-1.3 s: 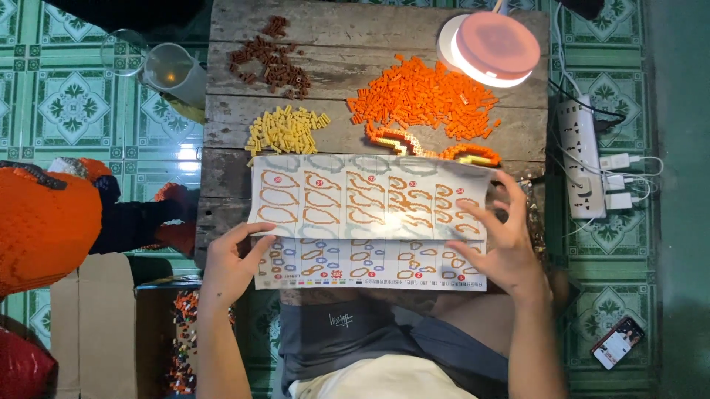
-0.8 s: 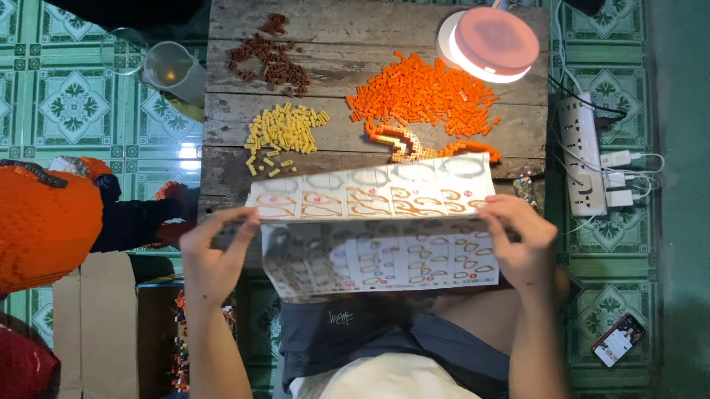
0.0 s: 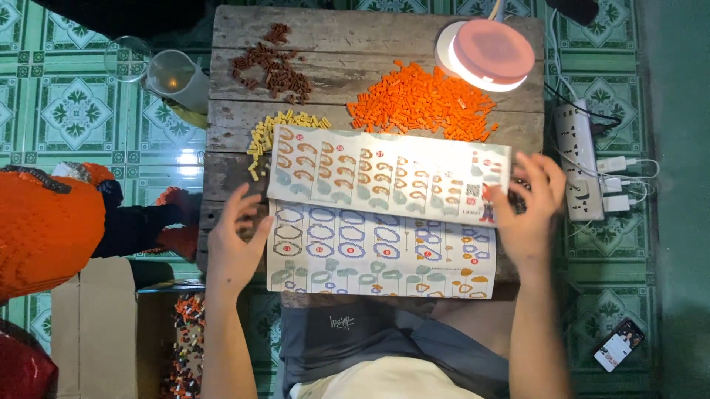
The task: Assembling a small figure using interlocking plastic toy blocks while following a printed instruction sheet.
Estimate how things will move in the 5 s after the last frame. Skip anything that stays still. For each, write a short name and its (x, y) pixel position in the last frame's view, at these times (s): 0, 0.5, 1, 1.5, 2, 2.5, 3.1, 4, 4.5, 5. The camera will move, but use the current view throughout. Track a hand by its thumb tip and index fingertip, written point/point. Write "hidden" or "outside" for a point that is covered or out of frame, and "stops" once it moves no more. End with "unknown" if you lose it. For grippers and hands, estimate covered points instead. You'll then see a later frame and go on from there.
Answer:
printed instruction sheet: (385, 214) (381, 212) (387, 223) (373, 160) (375, 228) (380, 237) (379, 233) (384, 226) stops
left hand: (270, 216)/(247, 186) (286, 222)/(271, 188) (250, 226)/(254, 210) (155, 145)/(149, 143) (251, 235)/(250, 227) (280, 284)/(282, 268) (338, 241)/(323, 203) (249, 271)/(242, 247) (292, 324)/(281, 302) (292, 323)/(286, 301)
right hand: (490, 185)/(516, 157) (470, 228)/(481, 194) (516, 235)/(524, 216) (603, 146)/(592, 144) (510, 219)/(510, 212) (478, 269)/(478, 263) (414, 254)/(426, 209) (416, 246)/(431, 200) (424, 246)/(432, 206) (472, 180)/(467, 147)

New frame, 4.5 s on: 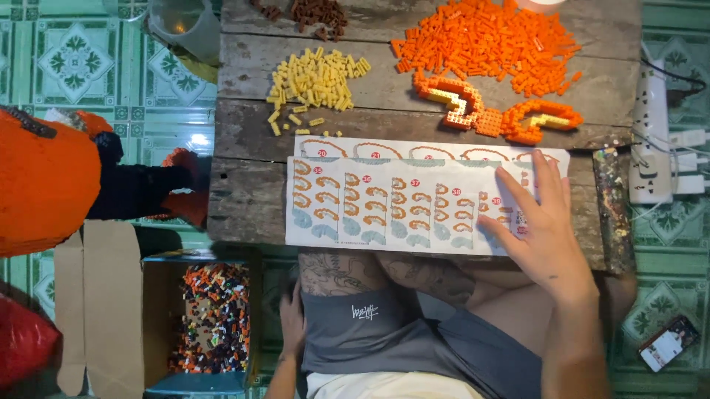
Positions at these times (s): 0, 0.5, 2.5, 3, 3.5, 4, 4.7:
printed instruction sheet: (428, 197) (428, 197) (428, 197) (428, 197) (455, 200) (452, 204) (482, 203)
orange and yellow block assembly: (491, 114) (491, 114) outside stops
small glittery hammer: (614, 208) (614, 208) (614, 208) (614, 208) (614, 208) (613, 183) (599, 167)
left hand: (311, 303)/(298, 278) (310, 302)/(304, 278) (366, 296)/(375, 283) (381, 250)/(395, 225) (402, 255)/(414, 227) (458, 255)/(439, 205) (503, 261)/(510, 201)
right hand: (484, 221)/(496, 172) (549, 142)/(547, 99) (416, 72)/(425, 65) (414, 81)/(406, 71) (648, 213)/(624, 204) (598, 214)/(633, 191) (589, 188)/(613, 169)

